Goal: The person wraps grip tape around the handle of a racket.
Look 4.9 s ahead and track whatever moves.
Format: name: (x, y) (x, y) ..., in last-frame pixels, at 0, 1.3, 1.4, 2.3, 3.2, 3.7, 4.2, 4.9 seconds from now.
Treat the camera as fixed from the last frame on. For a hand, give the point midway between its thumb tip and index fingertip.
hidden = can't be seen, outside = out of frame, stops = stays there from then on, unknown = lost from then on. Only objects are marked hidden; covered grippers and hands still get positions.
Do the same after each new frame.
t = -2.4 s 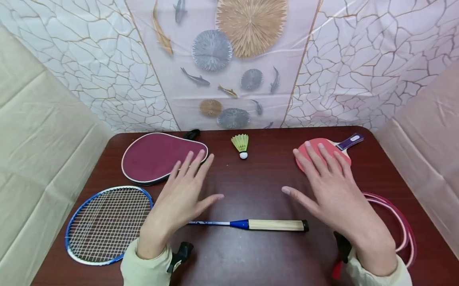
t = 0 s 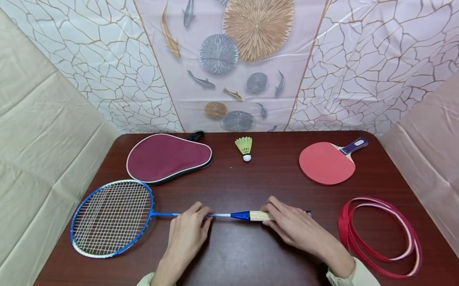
blue and white badminton racket: (180, 214) (167, 197) (167, 198) (168, 211) (163, 214) stops
red grip tape: (380, 238) (380, 238) (380, 238) (380, 238) (380, 238) (382, 233) (381, 233) (364, 228)
left hand: (217, 214) (241, 208) (241, 209) (245, 216) stops
right hand: (266, 218) (263, 218) (262, 219) (264, 223) (336, 236) (347, 251) (317, 215) (263, 222)

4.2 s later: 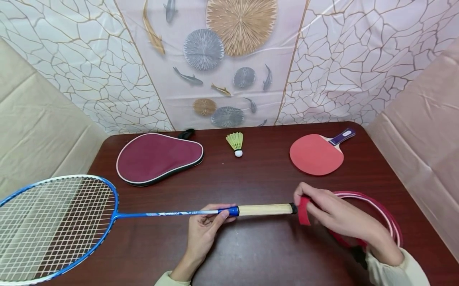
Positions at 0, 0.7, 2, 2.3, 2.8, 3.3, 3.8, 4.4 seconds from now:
blue and white badminton racket: (153, 214) (155, 214) (155, 205) (152, 203) (155, 196) (150, 214) (147, 214) (148, 211)
red grip tape: (359, 218) (341, 215) (336, 214) (336, 215) stops
left hand: (232, 209) (234, 210) (233, 208) (233, 209) (237, 216) stops
right hand: (303, 205) (251, 215) (239, 209) (238, 210) (238, 215) stops

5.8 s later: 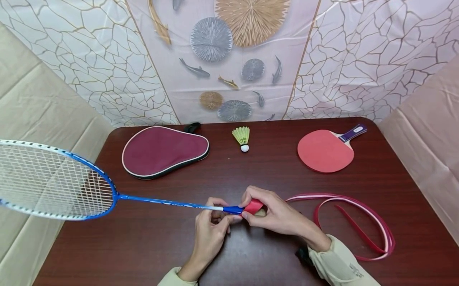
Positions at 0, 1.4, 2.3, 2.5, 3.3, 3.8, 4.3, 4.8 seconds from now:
blue and white badminton racket: (156, 201) (155, 210) (159, 210) (160, 212) (157, 215) (156, 218) (164, 215) (162, 216)
left hand: (238, 211) (237, 206) (240, 203) (241, 205) (242, 207) (243, 208) (250, 214) (250, 215)
right hand: (246, 212) (248, 210) (248, 211) (248, 212) (248, 211) (255, 216) stops

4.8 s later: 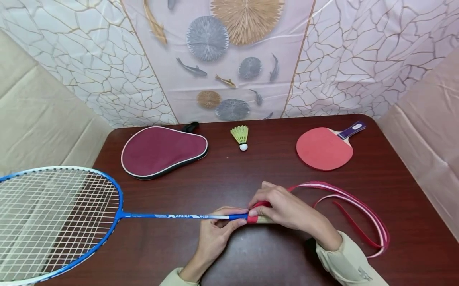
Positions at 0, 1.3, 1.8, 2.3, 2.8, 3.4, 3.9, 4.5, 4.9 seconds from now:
blue and white badminton racket: (161, 215) (167, 208) (168, 207) (168, 208) (167, 208) (166, 206) (165, 207) (165, 206) (170, 195)
right hand: (254, 211) (256, 221) (255, 224) (261, 219) (260, 217) (258, 219) (257, 219) stops

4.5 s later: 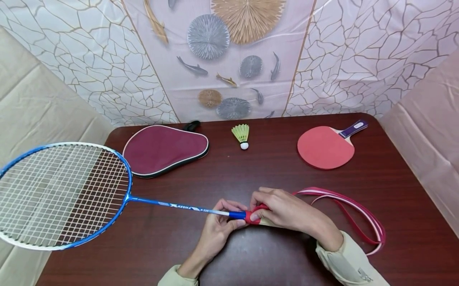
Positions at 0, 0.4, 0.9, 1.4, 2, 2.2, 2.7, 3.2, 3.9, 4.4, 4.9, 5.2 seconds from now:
blue and white badminton racket: (166, 204) (170, 194) (171, 191) (167, 196) (166, 195) (166, 193) (170, 189) (172, 186) (175, 188) (172, 193) stops
left hand: (246, 215) (246, 211) (249, 214) (250, 218) (249, 217) (248, 217) (247, 216) (249, 215) (251, 220) (257, 222) stops
right hand: (256, 214) (255, 216) (255, 218) (254, 221) (261, 217) (258, 215) (256, 217) (256, 216) (260, 222) (260, 220) (260, 224) (260, 224)

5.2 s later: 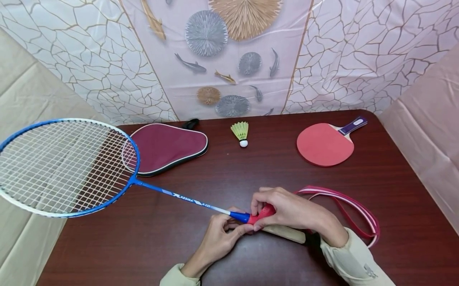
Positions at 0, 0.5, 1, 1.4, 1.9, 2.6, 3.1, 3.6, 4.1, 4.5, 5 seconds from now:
blue and white badminton racket: (169, 192) (166, 197) (164, 191) (164, 183) (163, 182) (168, 179) (171, 178) (170, 187) (174, 185) (170, 185) (167, 188)
red grip tape: (339, 210) (338, 210) (337, 210) (336, 211) (336, 211) (336, 212) (332, 212) (330, 211) (329, 212) (330, 214) (331, 216)
left hand: (256, 220) (256, 223) (253, 219) (248, 216) (246, 213) (252, 218) (251, 218) (253, 220) stops
right hand: (259, 222) (259, 224) (259, 222) (261, 221) (255, 213) (255, 218) (254, 224) (255, 225) (257, 226) (260, 223) (261, 223)

